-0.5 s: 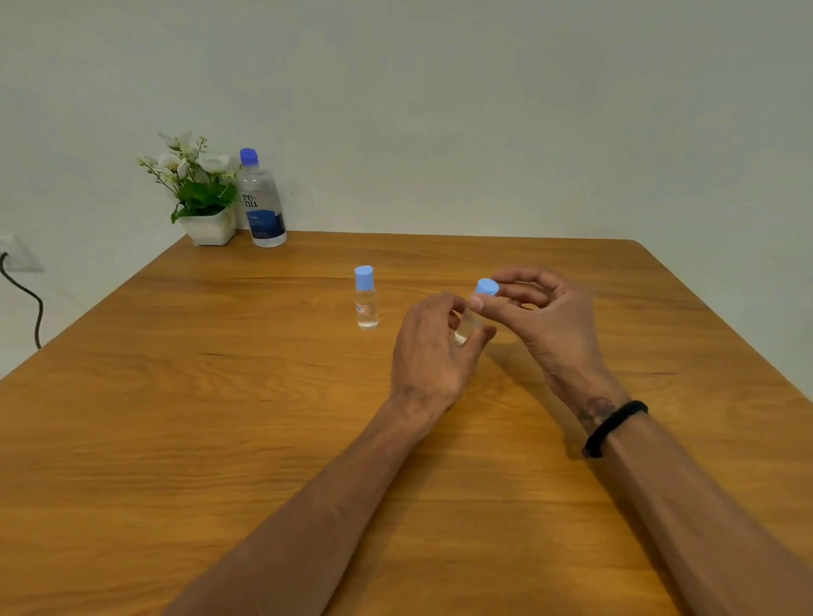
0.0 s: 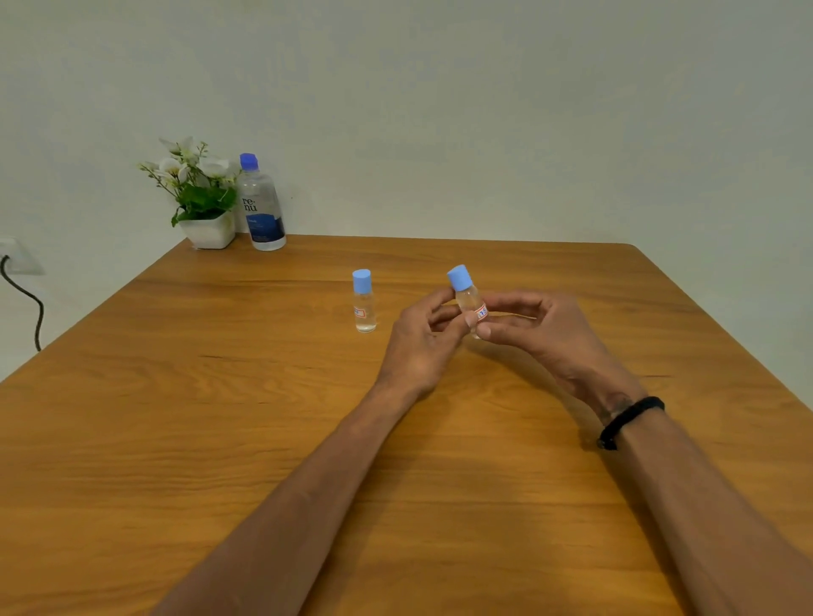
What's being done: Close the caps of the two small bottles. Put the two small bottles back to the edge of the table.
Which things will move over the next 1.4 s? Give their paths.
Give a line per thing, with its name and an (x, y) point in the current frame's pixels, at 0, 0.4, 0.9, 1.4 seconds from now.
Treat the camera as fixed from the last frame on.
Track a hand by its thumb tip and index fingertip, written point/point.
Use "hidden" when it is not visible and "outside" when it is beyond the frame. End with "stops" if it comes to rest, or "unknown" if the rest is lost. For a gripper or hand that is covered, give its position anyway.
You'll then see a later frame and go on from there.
small clear bottle with light blue cap: (469, 300) (506, 285) (588, 245) (598, 225)
small clear bottle with light blue cap: (365, 301) (365, 301) (510, 251) (578, 224)
left hand: (473, 315)/(472, 294) (386, 313)/(330, 281) (519, 263)/(505, 264) (591, 239)/(566, 235)
right hand: (481, 334)/(480, 302) (499, 315)/(508, 291) (575, 257)/(591, 246) (591, 242)/(603, 231)

